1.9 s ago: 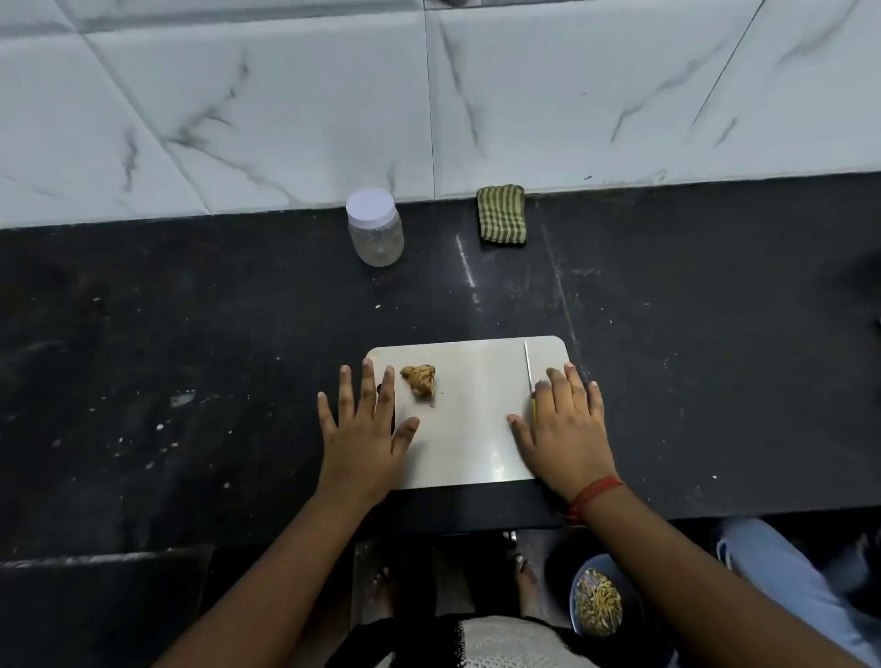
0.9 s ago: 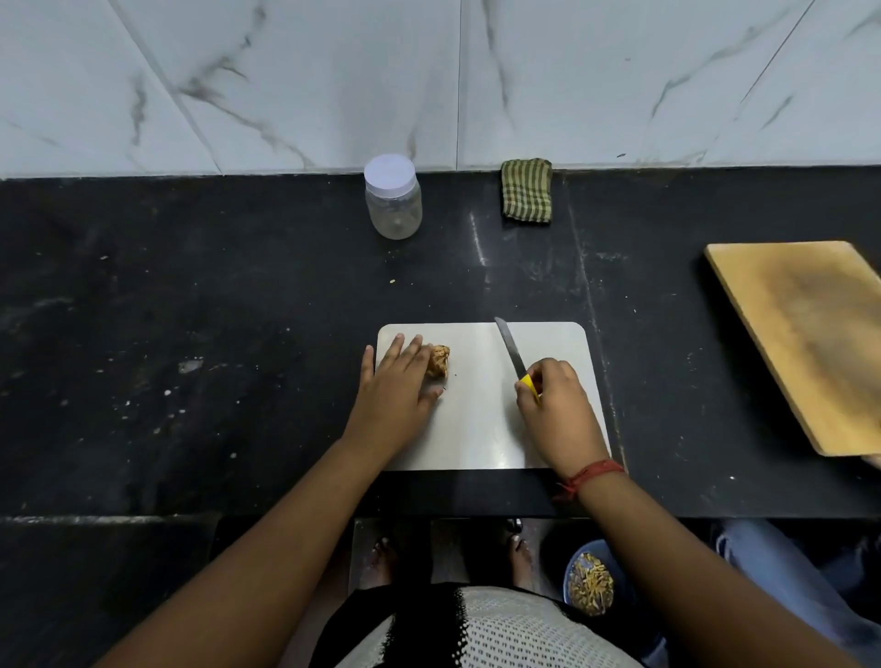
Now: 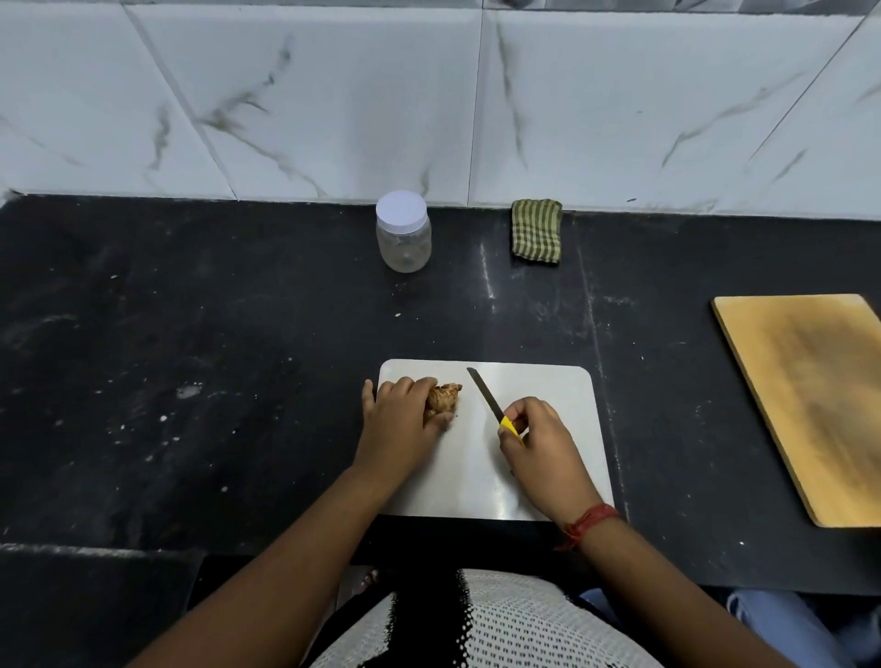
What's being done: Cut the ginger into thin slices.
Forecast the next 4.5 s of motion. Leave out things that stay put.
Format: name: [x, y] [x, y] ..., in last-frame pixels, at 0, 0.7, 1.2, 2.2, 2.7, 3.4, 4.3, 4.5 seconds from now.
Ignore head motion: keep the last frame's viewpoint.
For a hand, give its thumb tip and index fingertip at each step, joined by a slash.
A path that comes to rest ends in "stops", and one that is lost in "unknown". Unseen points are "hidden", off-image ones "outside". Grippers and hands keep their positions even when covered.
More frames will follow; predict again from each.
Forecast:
yellow-handled knife: [498, 413] [488, 416] [482, 414] [480, 409] [479, 412] [501, 435] [586, 458] [568, 453]
small ginger offcut: hidden hidden hidden hidden hidden [478, 403] [569, 411] [568, 411]
left hand: [451, 409]/[435, 381] [437, 406]/[443, 378] [451, 398]/[448, 395] [450, 401]/[451, 396] [443, 404]/[449, 398] [444, 402]/[447, 394] [448, 403]/[446, 395] [449, 399]/[438, 404]
right hand: [506, 429]/[505, 425] [498, 434]/[493, 428] [490, 432]/[493, 432] [491, 428]/[493, 436] [498, 436]/[495, 439] [510, 459]/[514, 467] [589, 478]/[593, 497] [573, 471]/[573, 490]

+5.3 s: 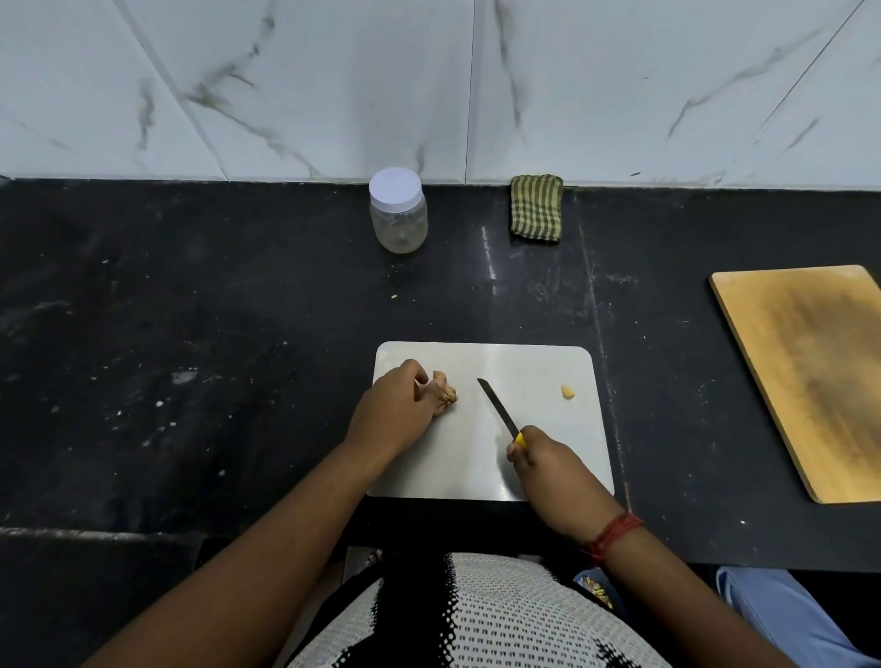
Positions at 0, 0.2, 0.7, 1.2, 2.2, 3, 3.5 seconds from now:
yellow-handled knife: [511, 426] [508, 429] [497, 430] [487, 428] [466, 415] [471, 408] [528, 413]
left hand: [439, 377]/[425, 388] [437, 392]/[429, 382] [444, 398]/[434, 362] [443, 403]/[437, 389] [441, 400]/[435, 392] stops
right hand: [514, 441]/[521, 460] [510, 446]/[520, 465] [499, 446]/[508, 461] [490, 447]/[499, 459] [496, 456]/[479, 447] [509, 445]/[494, 428] [546, 453]/[540, 436]

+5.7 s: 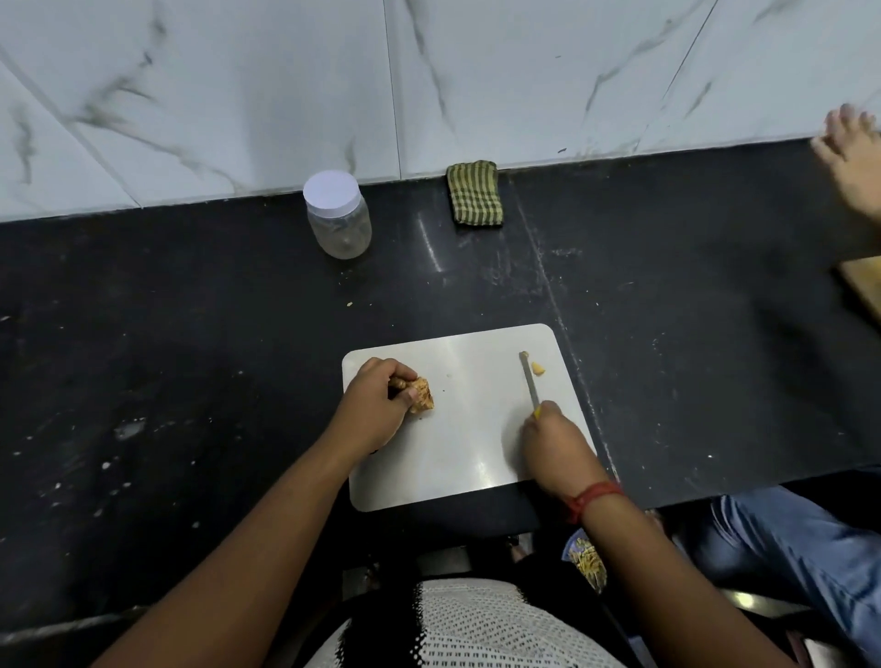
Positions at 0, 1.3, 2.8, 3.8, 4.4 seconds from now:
yellow-handled knife: [534, 395] [464, 395] [433, 399] [422, 395] [432, 409]
left hand: [410, 389]/[414, 377] [409, 396]/[406, 390] stops
right hand: [541, 451]/[521, 454] [471, 419]/[477, 427] [460, 427]/[447, 427] [435, 426]/[432, 416] [465, 445]/[453, 430]

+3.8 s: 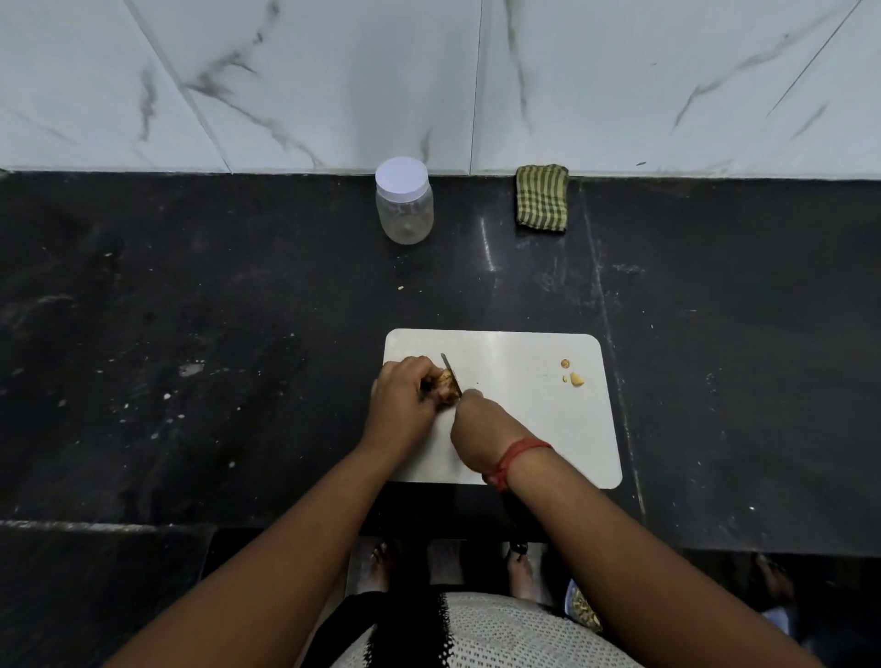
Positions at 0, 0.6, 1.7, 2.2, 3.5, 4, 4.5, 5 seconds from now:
yellow-handled knife: [456, 384] [462, 400] [489, 421] [463, 397] [460, 404] [459, 403] [463, 412] [476, 405]
right hand: [463, 417]/[462, 407] [489, 441]/[480, 425] [512, 466]/[500, 448] [484, 437]/[476, 423] [486, 443]/[480, 429] [483, 436]/[477, 416] [490, 455]/[483, 428] [501, 449]/[487, 436]

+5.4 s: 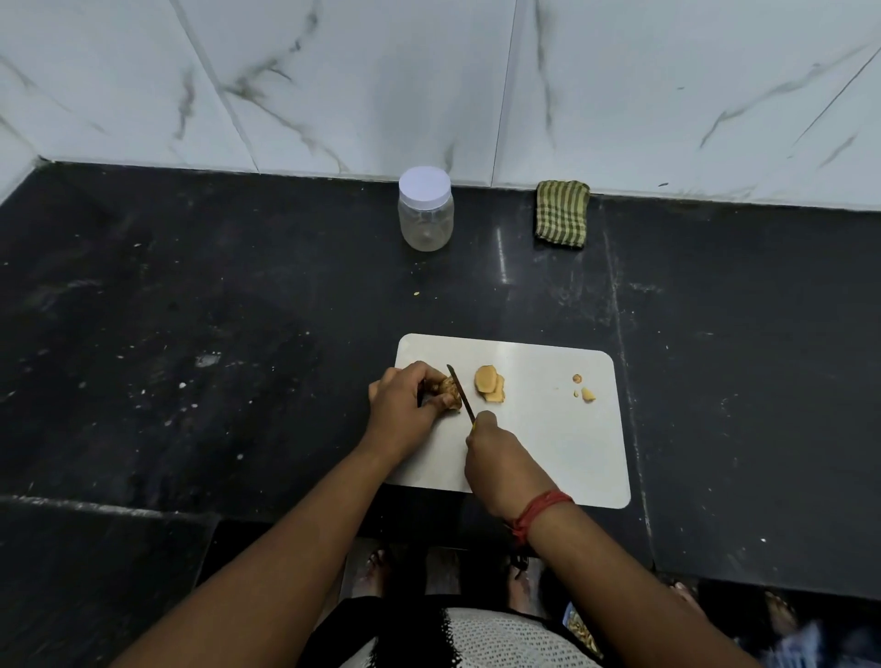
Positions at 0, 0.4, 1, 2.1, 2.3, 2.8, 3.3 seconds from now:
right hand: [486, 443]/[478, 436] [484, 441]/[475, 430] [466, 430]/[468, 415] [473, 444]/[476, 426] [488, 458]/[481, 442] [492, 459]/[486, 438] [494, 451]/[490, 431]

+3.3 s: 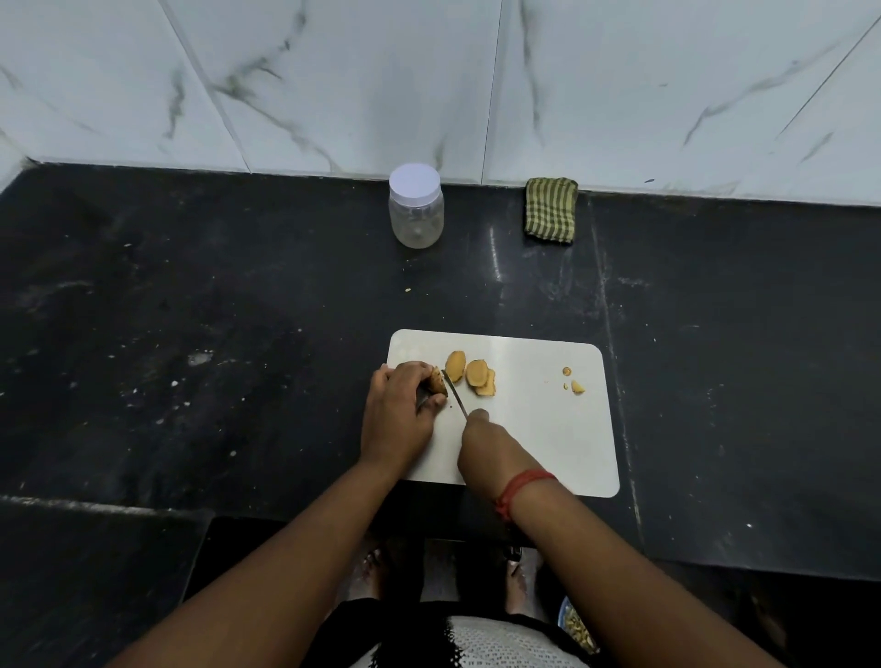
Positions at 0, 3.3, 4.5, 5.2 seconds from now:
left hand: [438, 398]/[434, 382] [439, 392]/[434, 373] [429, 370]/[427, 371] [430, 365]/[430, 363]
right hand: [485, 442]/[482, 423] [472, 438]/[474, 421] [440, 466]/[460, 443] [478, 440]/[477, 410]

